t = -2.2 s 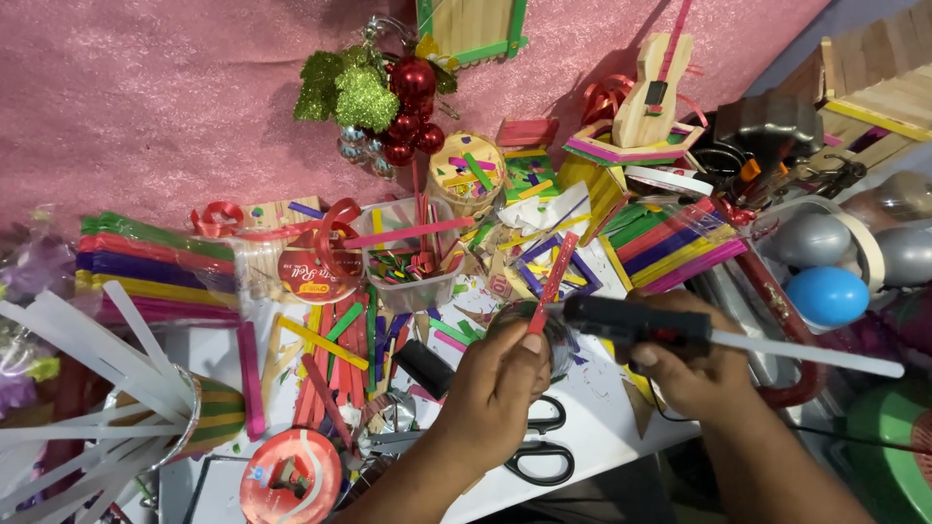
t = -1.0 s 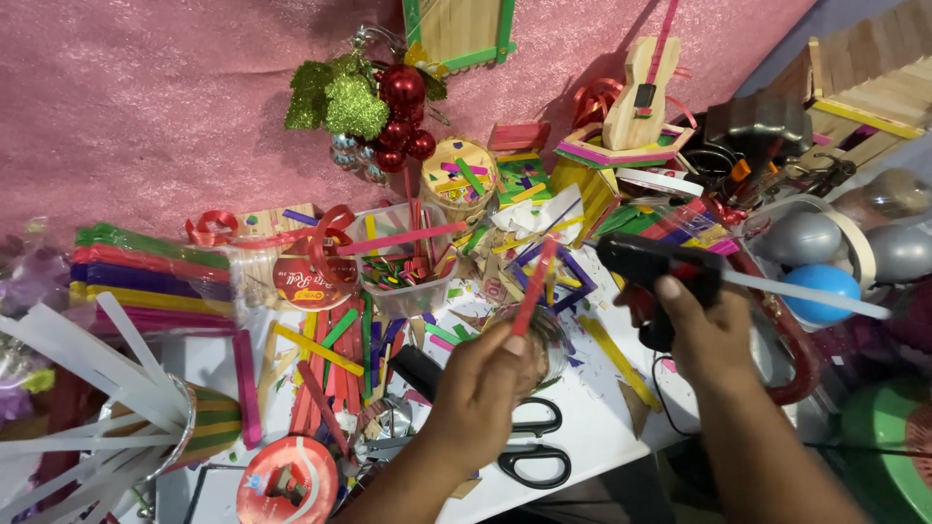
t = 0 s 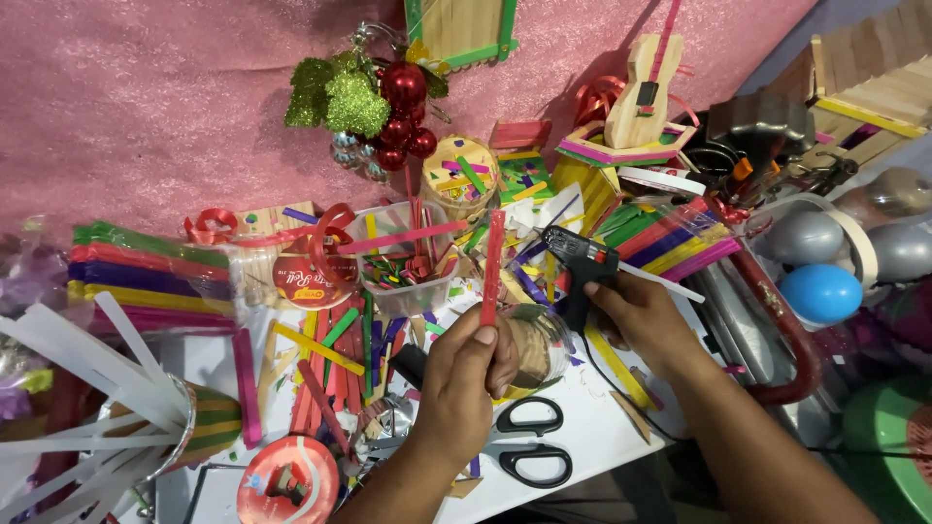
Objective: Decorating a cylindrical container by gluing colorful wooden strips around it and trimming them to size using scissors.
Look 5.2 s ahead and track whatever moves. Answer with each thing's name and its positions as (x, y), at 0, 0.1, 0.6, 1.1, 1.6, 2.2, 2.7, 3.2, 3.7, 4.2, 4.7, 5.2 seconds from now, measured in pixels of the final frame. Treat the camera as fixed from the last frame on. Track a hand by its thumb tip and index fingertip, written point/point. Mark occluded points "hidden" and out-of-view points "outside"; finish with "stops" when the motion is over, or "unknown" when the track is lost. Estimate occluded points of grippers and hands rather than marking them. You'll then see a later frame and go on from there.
black hot glue gun: (582, 262) (583, 262) (582, 276) (583, 273) (589, 266) (575, 264) (578, 266) (579, 262) (602, 253) stops
red wooden craft stick: (492, 272) (493, 273) (514, 268) (509, 267) (512, 268) (514, 268) (521, 272) (503, 257) (534, 192) (544, 202) (531, 205) (531, 232)
left hand: (493, 332)/(501, 364) (493, 335)/(503, 363) (518, 329)/(558, 342) (513, 329)/(553, 340) (515, 330)/(553, 340) (517, 331)/(554, 343) (520, 333)/(555, 345) (498, 314)/(524, 345) (533, 270)/(518, 268) (537, 276)/(526, 270) (533, 286)/(519, 277) (519, 303)/(523, 344)
right hand: (589, 287)/(590, 308) (588, 292)/(596, 313) (595, 308)/(603, 306) (597, 331)/(569, 304) (610, 315)/(585, 299) (596, 317)/(574, 293) (590, 334)/(558, 307) (626, 315)/(579, 291) (611, 324)/(602, 299) (608, 305)/(587, 288) (615, 314)/(584, 294) (627, 366)/(617, 339)

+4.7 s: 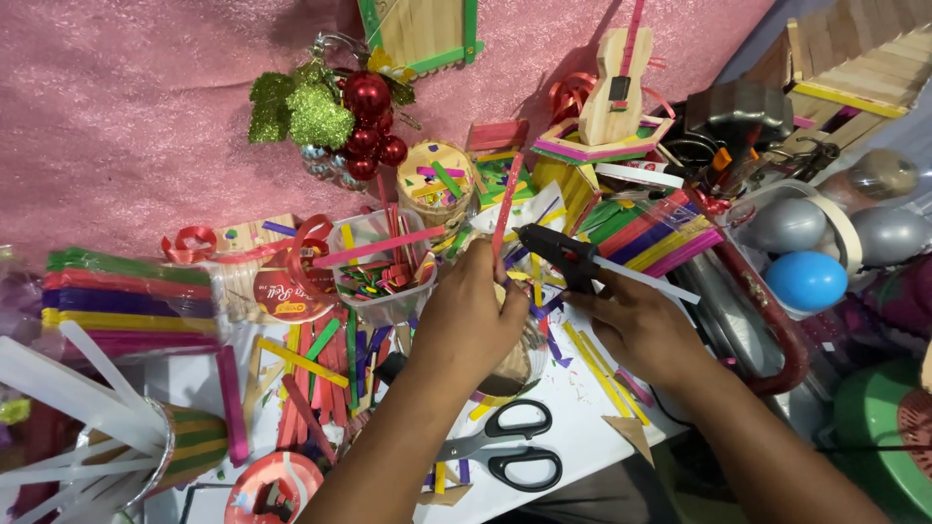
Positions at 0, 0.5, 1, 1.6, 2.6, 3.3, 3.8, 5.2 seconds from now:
red wooden craft stick: (505, 208) (500, 238) (548, 306) (620, 306) (637, 230) (630, 316) (544, 303) (539, 323)
clear cylindrical container covered with colorful strips: (513, 360) (513, 360) (513, 360) (507, 352) (519, 345) (493, 339) (477, 349) (493, 358)
left hand: (512, 290)/(497, 282) (491, 310)/(498, 352) (535, 381)/(556, 396) (529, 413)/(524, 366) (552, 420)/(495, 321) (526, 401)/(495, 323) (523, 406)/(486, 330) (535, 421)/(531, 377)
right hand: (599, 313)/(568, 294) (612, 366)/(600, 339) (576, 439)/(538, 379) (635, 380)/(599, 355) (572, 385)/(606, 258) (766, 281)/(738, 262) (555, 245)/(533, 239) (544, 270)/(529, 263)

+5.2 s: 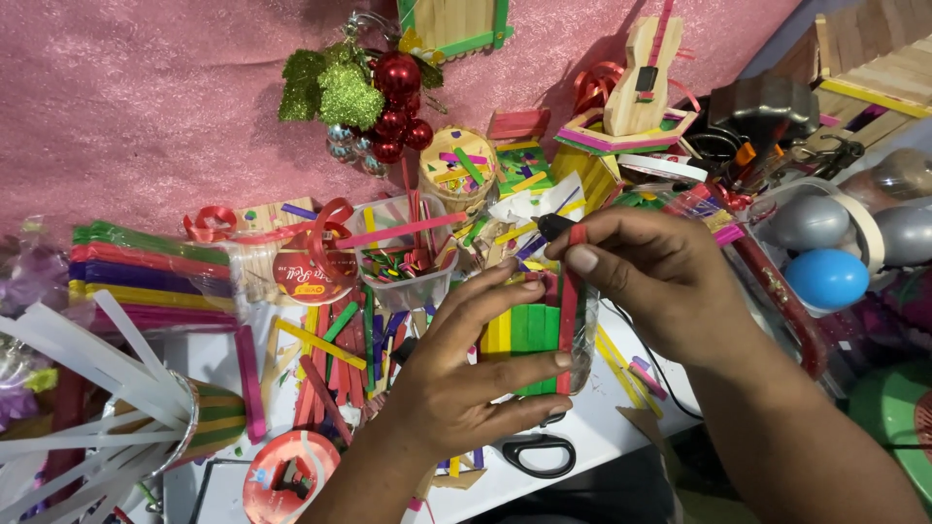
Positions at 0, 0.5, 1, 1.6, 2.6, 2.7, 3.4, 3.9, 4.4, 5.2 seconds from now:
red wooden craft stick: (569, 309) (577, 321) (575, 312) (610, 315) (613, 337) (563, 299) (511, 263) (576, 300) (608, 288) (493, 251)
clear cylindrical container covered with colorful strips: (533, 338) (539, 352) (526, 333) (524, 297) (524, 309) (489, 288) (482, 281) (504, 293) (533, 290) (514, 352)
left hand: (565, 405)/(564, 360) (564, 421)/(568, 375) (560, 405)/(559, 365) (526, 361)/(488, 271) (536, 372)/(487, 265) (500, 350)/(446, 251) (444, 317)/(437, 245) (507, 366)/(461, 258) (516, 352)/(480, 255) (441, 300)/(516, 295)
right hand: (577, 256)/(561, 249) (578, 337)/(555, 318) (561, 346)/(552, 349) (572, 339)/(557, 331) (582, 368)/(562, 289) (608, 359)/(580, 293) (678, 335)/(674, 344) (619, 340)/(599, 282) (583, 318)/(559, 300) (667, 311)/(641, 316)

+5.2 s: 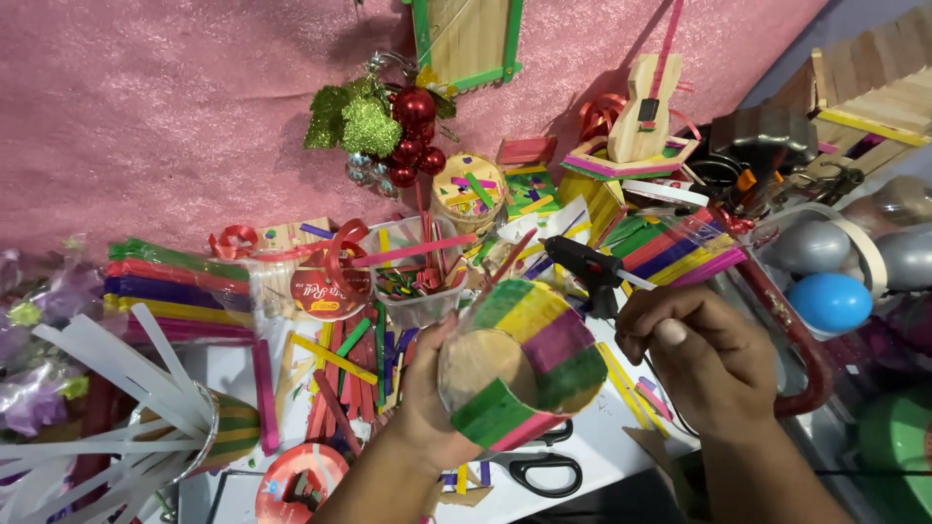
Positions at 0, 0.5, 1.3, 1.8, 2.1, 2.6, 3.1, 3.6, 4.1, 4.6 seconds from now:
red wooden craft stick: (502, 269) (557, 304) (565, 286) (544, 287) (506, 265) (503, 262) (478, 247) (458, 242) (550, 313) (566, 326)
clear cylindrical container covered with colorful strips: (521, 367) (549, 402) (542, 374) (524, 375) (487, 357) (475, 352) (451, 342) (434, 341) (500, 390) (516, 394)
black-handled scissors: (504, 456) (504, 456) (504, 456) (504, 456) (504, 456) (504, 456) (520, 449) (605, 446) (597, 384) (582, 375)
left hand: (452, 315)/(524, 312) (501, 343)/(541, 384) (487, 398)/(528, 305) (442, 392)/(477, 312) (398, 386)/(470, 285) (388, 385)/(437, 279) (353, 377)/(423, 265) (338, 374)/(413, 256) (423, 372)/(487, 320) (454, 361)/(510, 332)
right hand: (667, 328)/(643, 333) (566, 339)/(553, 306) (638, 278)/(621, 283) (611, 364)/(598, 375) (587, 394)/(589, 405) (548, 462)/(525, 419) (570, 488)/(538, 439) (610, 486)/(579, 426) (628, 451)/(599, 400) (630, 438)/(589, 396)

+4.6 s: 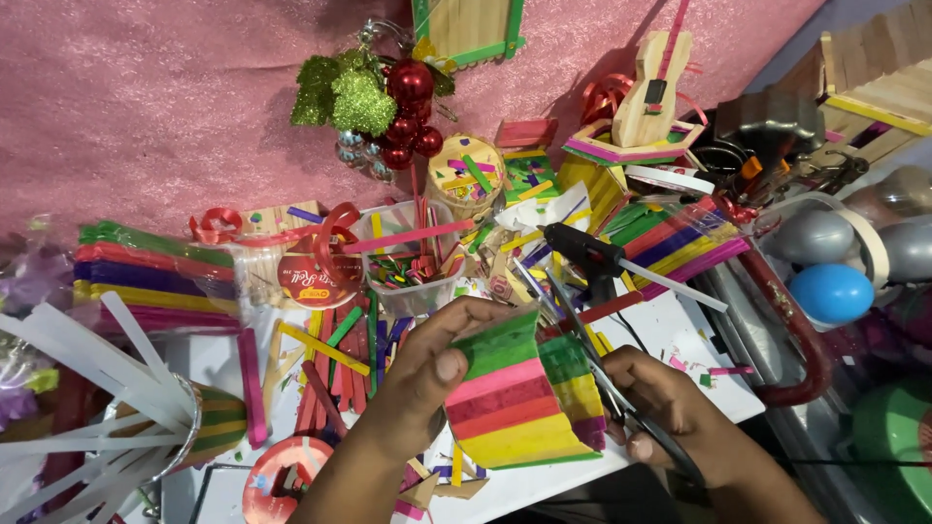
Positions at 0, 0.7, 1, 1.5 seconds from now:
red wooden craft stick: (575, 319) (533, 329) hidden hidden
clear cylindrical container covered with colorful strips: (521, 390) (506, 378) (485, 339) (538, 335)
black-handled scissors: (601, 376) (597, 361) (562, 415) (557, 411)
left hand: (458, 357)/(513, 324) (435, 334)/(492, 309) (469, 387)/(460, 275) (555, 378)/(553, 296)
right hand: (637, 434)/(591, 388) (592, 415)/(586, 365) (580, 444)/(554, 390) (572, 429)/(567, 414)

